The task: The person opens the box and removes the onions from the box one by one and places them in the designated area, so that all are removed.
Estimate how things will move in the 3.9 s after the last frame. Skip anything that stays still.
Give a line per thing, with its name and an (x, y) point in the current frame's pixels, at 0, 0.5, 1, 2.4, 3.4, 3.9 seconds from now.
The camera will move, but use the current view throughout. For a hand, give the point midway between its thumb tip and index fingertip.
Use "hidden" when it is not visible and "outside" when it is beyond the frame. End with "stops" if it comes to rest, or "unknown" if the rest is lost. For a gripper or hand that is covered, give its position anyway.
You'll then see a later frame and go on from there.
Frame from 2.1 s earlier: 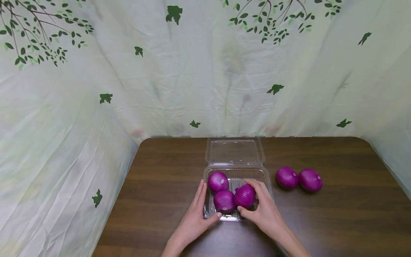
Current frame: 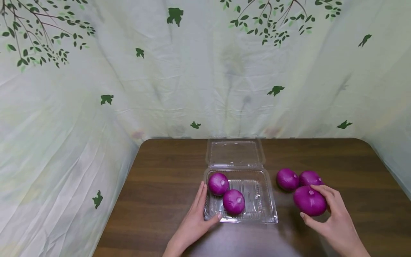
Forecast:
purple onion: (310, 201) (328, 195) (337, 189) stops
right hand: (299, 201) (318, 193) (329, 186) (331, 184) (311, 182) (278, 187)

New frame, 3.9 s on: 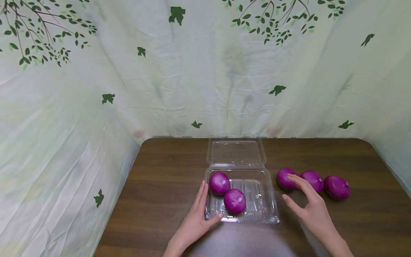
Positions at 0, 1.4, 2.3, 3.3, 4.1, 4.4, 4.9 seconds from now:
purple onion: (235, 201) (235, 201) (237, 194) (247, 192) (268, 196) (275, 196) (290, 199)
right hand: (279, 187) (226, 197) (227, 192) (236, 191) (259, 195) (268, 195) (281, 197)

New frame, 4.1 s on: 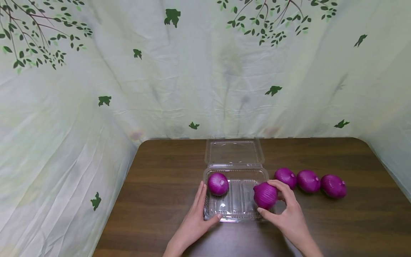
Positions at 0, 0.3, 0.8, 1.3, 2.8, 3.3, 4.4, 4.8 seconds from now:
purple onion: (265, 196) (273, 196) (287, 199) stops
right hand: (256, 195) (265, 195) (278, 197) (282, 201) (287, 202) (287, 201) (253, 195) (244, 195)

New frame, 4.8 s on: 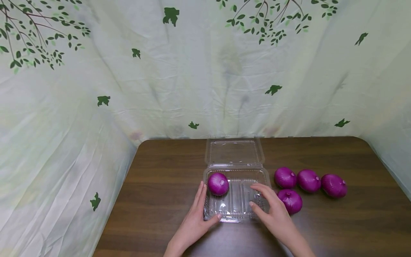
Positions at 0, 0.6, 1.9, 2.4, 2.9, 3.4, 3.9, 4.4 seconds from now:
purple onion: (218, 184) (218, 184) (218, 184) (218, 185) (218, 187) (220, 187) (225, 189) (232, 192)
right hand: (244, 195) (232, 191) (214, 182) (211, 182) (209, 186) (210, 185) (215, 187) (222, 189)

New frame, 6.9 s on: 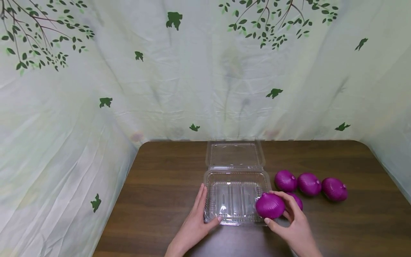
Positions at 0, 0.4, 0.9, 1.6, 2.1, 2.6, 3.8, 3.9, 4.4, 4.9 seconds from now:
purple onion: (270, 206) (280, 206) (293, 208) (308, 214) (316, 217) (322, 216) (317, 207) stops
right hand: (263, 205) (273, 205) (287, 207) (301, 212) (307, 215) (313, 215) (309, 207) stops

